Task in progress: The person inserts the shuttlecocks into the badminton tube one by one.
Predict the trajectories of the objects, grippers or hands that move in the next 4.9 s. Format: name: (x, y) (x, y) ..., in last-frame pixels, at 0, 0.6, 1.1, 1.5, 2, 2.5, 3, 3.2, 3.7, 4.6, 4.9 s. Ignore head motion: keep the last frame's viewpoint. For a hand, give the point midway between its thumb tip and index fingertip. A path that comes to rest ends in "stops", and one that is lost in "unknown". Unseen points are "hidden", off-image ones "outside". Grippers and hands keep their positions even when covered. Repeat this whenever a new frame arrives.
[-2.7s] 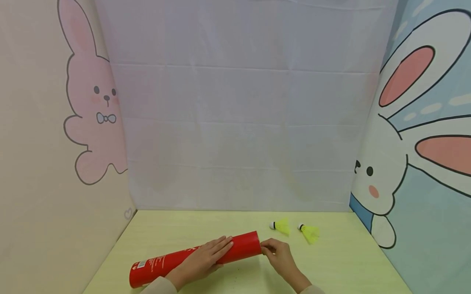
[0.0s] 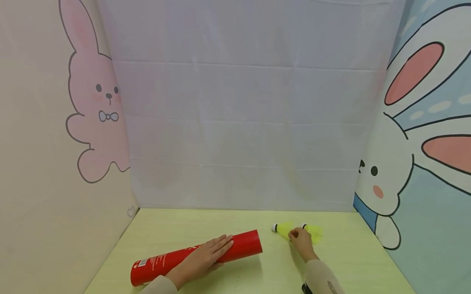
yellow shuttlecock: (283, 229) (281, 228) (278, 228) (273, 231) (266, 235) (262, 238) (259, 239) hidden hidden hidden hidden
right hand: (288, 235) (289, 233) (286, 234) (282, 236) (273, 241) (264, 245) (261, 245) (259, 245) (256, 246) (266, 238) (280, 232)

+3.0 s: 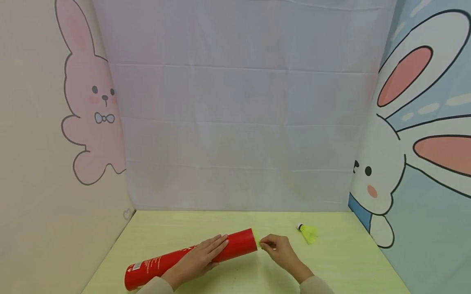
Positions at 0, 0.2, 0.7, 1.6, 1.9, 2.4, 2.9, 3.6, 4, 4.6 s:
yellow shuttlecock: (307, 232) (307, 232) (307, 232) (307, 232) (307, 232) (307, 232) (307, 232) (305, 231) (301, 231) (285, 226)
right hand: (258, 245) (256, 245) (253, 247) (263, 238) (276, 232) (301, 228) (314, 232) (306, 237) (306, 237) (293, 232)

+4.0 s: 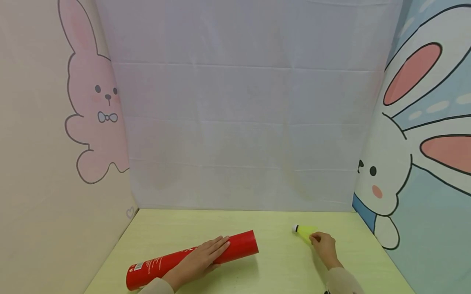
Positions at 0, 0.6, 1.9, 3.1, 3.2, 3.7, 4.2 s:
yellow shuttlecock: (304, 232) (288, 228) (264, 237) hidden hidden hidden hidden
right hand: (309, 238) (296, 233) (270, 239) (259, 245) (258, 245) (257, 248) (268, 246)

